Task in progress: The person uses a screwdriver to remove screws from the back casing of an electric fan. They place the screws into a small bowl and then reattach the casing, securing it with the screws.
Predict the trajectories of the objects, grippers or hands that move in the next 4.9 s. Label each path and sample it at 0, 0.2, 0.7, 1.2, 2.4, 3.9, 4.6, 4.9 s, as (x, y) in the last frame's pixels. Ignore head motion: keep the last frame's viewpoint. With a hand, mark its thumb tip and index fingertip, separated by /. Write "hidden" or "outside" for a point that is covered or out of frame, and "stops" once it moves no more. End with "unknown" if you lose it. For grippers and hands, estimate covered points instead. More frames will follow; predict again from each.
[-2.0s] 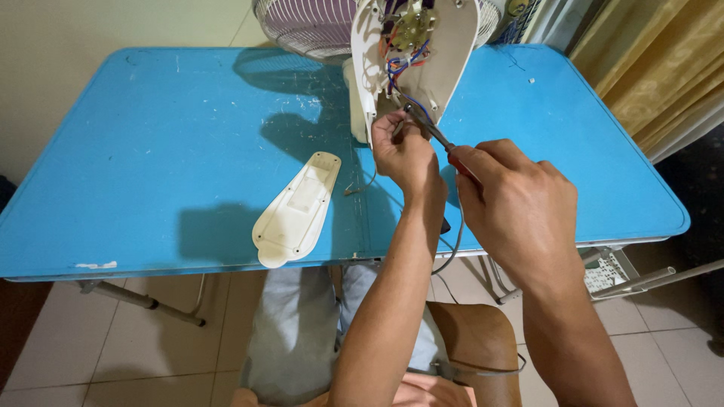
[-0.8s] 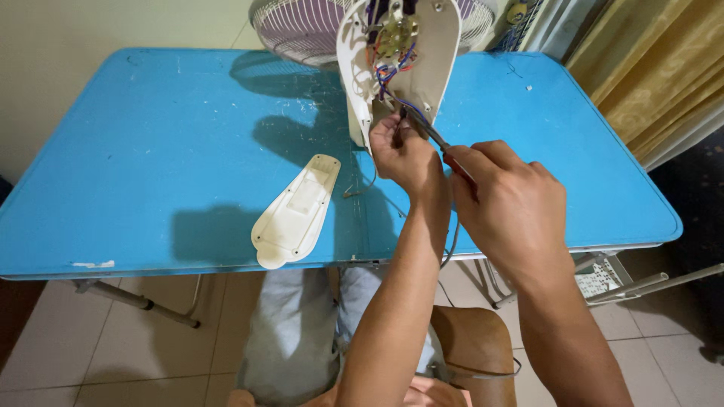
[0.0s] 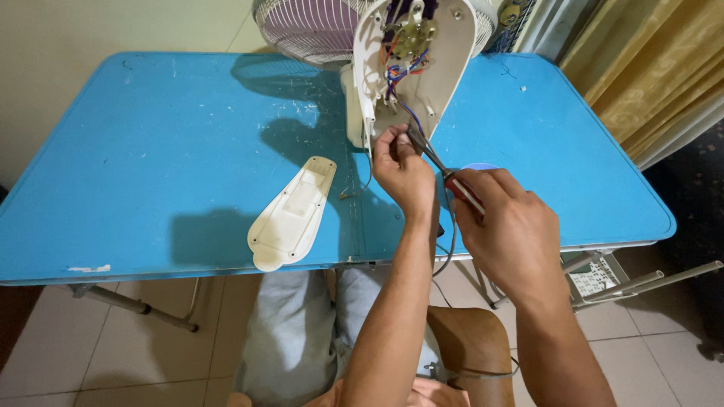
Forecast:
right hand: (458, 200)/(460, 180) (455, 202)/(459, 178) (456, 206)/(463, 181) (459, 204)/(466, 174) (459, 199)/(464, 171) (462, 198)/(464, 173) (454, 189)/(458, 165) (456, 189)/(457, 165)

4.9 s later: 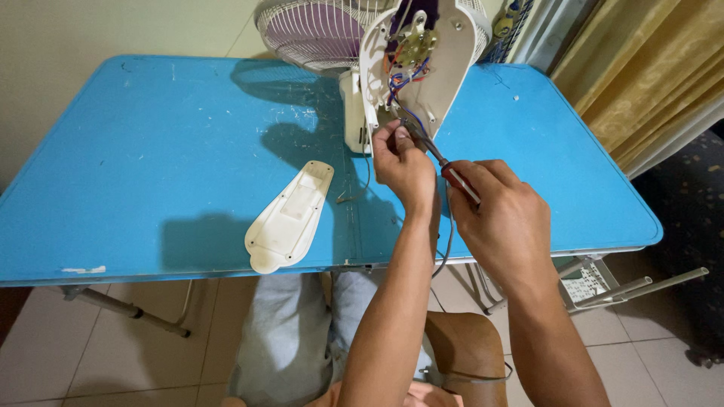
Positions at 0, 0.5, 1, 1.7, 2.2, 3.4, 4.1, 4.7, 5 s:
red-handled screwdriver: (450, 173) (451, 173) (452, 173) (448, 165) (446, 160) (472, 230) (437, 264) (409, 223) (417, 235)
small dark cable clamp with screw: (403, 122) (404, 122) (407, 121) (403, 117) hidden (417, 158) (392, 179) (381, 237) (393, 252)
left hand: (400, 129)/(400, 123) (398, 127)/(402, 120) (400, 127)/(404, 118) (399, 124)/(400, 121) (396, 119)/(396, 119) (405, 163)/(407, 154) (383, 181)/(387, 174) (373, 246)/(376, 239) (385, 259)/(387, 251)
right hand: (453, 189)/(453, 165) (457, 192)/(456, 167) (455, 190)/(456, 167) (452, 181)/(453, 158) (449, 174)/(447, 155) (475, 248)/(484, 221) (435, 280)/(440, 248) (386, 240)/(404, 205) (396, 256)/(408, 219)

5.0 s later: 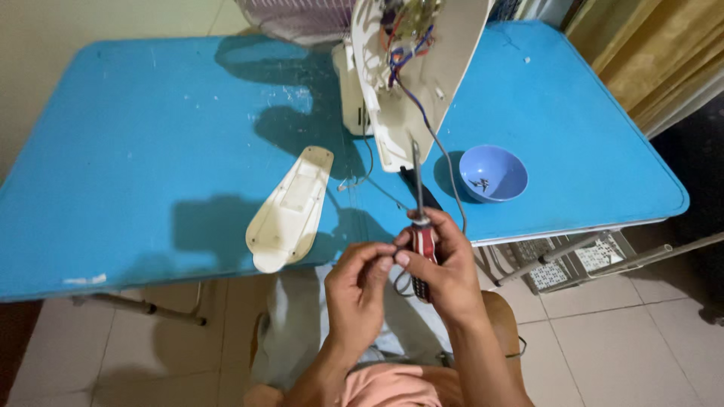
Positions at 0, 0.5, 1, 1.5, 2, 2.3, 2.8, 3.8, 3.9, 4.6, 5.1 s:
white electric fan with purple blades: (390, 28) (390, 28) (413, 27) (397, 7) (368, 33) (336, 66) (332, 89) (331, 103) (332, 105) (358, 65) (328, 66)
red-handled screwdriver: (422, 232) (438, 235) (426, 192) (459, 153) (450, 136) (424, 139) (408, 149) (425, 167) (425, 185) (434, 228) (421, 174)
small dark cable clamp with screw: (397, 251) (404, 240) (397, 186) (422, 142) (414, 134) (391, 145) (388, 161) hidden hidden hidden hidden
left hand: (388, 260)/(390, 250) (398, 243)/(398, 234) outside outside (287, 19)/(293, 8) (211, 129)/(208, 116) (237, 214)/(235, 202) (279, 220)/(279, 202) (285, 223)/(280, 200) (354, 70)/(332, 54) (237, 79)/(233, 68)
right hand: (400, 256)/(412, 214) (408, 249)/(433, 219) (401, 193)/(426, 178) (431, 149)/(460, 134) (421, 141)/(444, 119) (398, 152)/(416, 123) (392, 165)/(399, 135) (406, 182)/(414, 155) (404, 196)/(412, 170) (409, 236)/(425, 210) (405, 166)/(418, 155)

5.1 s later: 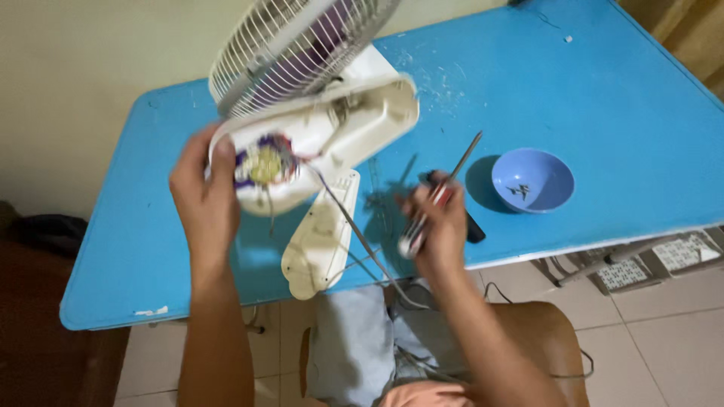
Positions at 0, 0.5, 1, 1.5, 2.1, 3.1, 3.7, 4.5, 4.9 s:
white electric fan with purple blades: (328, 96) (327, 119) (352, 112) (344, 104) (356, 67) (364, 113) (354, 114) stops
red-handled screwdriver: (438, 198) (411, 152) (431, 117) (485, 125) (445, 191) (426, 173) (406, 178) (396, 189) (400, 190)
small dark cable clamp with screw: hidden hidden hidden (448, 129) (409, 197) (391, 169) (372, 180) (363, 195) (365, 196)
left hand: (228, 142)/(227, 128) (227, 226)/(234, 214) (302, 239)/(306, 200) (319, 230)/(319, 196) (349, 206)/(328, 172) (339, 184)/(333, 152) (337, 208)/(339, 177) (364, 204)/(356, 192) (362, 200)/(357, 194)
right hand: (418, 193)/(433, 176) (393, 145)/(408, 138) (419, 107)/(431, 101) (454, 136)/(479, 112) (413, 199)/(435, 176) (397, 171)/(422, 154) (379, 181)/(398, 164) (367, 197)/(384, 178) (368, 200)/(386, 182)

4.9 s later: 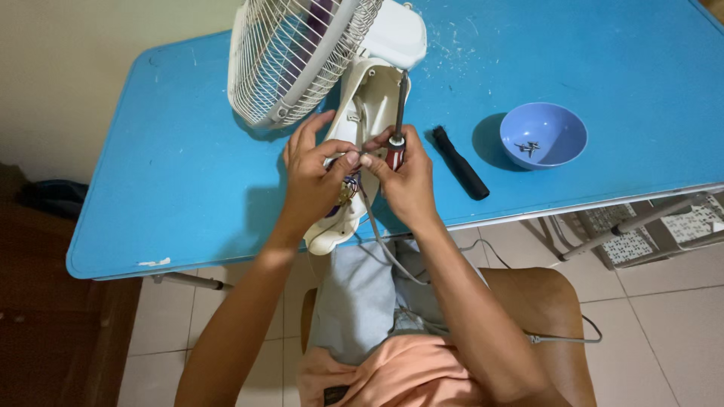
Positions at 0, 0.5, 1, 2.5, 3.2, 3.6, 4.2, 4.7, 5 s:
red-handled screwdriver: (396, 147) (413, 157) (388, 153) (425, 125) (423, 124) (437, 164) (375, 176) (371, 177) (369, 177)
small dark cable clamp with screw: (361, 154) (363, 155) (357, 154) (367, 133) (380, 120) (371, 124) (361, 119) (360, 122) (355, 121)
left hand: (357, 157)/(353, 151) (358, 157)/(355, 151) (351, 156)/(347, 151) (355, 139)/(357, 132) (373, 124)/(373, 116) (362, 126)/(362, 122) (350, 135)/(346, 121) (343, 134)/(346, 123) (343, 128)/(346, 121)
right hand: (363, 157)/(382, 138) (380, 160)/(398, 152) (374, 165)/(384, 128) (399, 129)/(414, 110) (403, 136)/(410, 100) (416, 165)/(410, 145) (369, 190)/(373, 166) (368, 192)/(371, 168) (368, 190)/(364, 150)

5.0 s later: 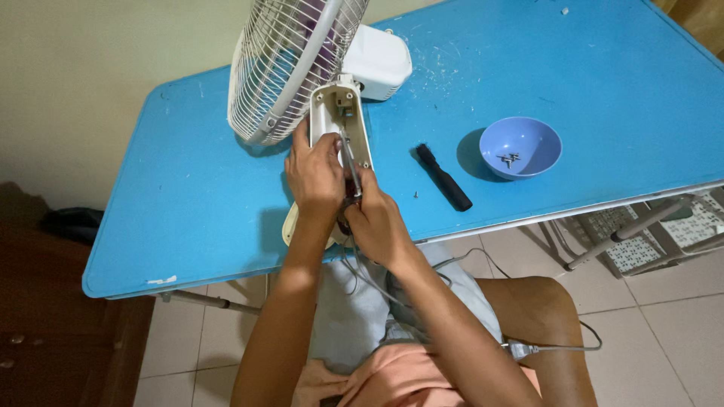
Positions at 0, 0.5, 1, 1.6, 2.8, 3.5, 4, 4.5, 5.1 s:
white electric fan with purple blades: (330, 88) (335, 86) (336, 83) (338, 77) (342, 76) (336, 77) (330, 81) (327, 86) (328, 87)
red-handled screwdriver: (356, 192) (348, 181) (347, 180) (348, 176) (350, 179) (388, 179) (410, 189) (414, 202) (444, 147)
left hand: (333, 148)/(336, 141) (338, 147)/(338, 138) (339, 143)/(340, 134) (341, 142)/(342, 129) (346, 136)/(343, 130) (343, 137)/(341, 131) (340, 141)/(339, 132) stops
right hand: (356, 205)/(352, 168) (347, 192)/(354, 144) (348, 193)/(351, 147) (347, 190)/(351, 140) (351, 193)/(351, 152) (380, 191)/(386, 154) (406, 200)/(401, 153) (443, 197)/(396, 173) (429, 134)/(413, 130)

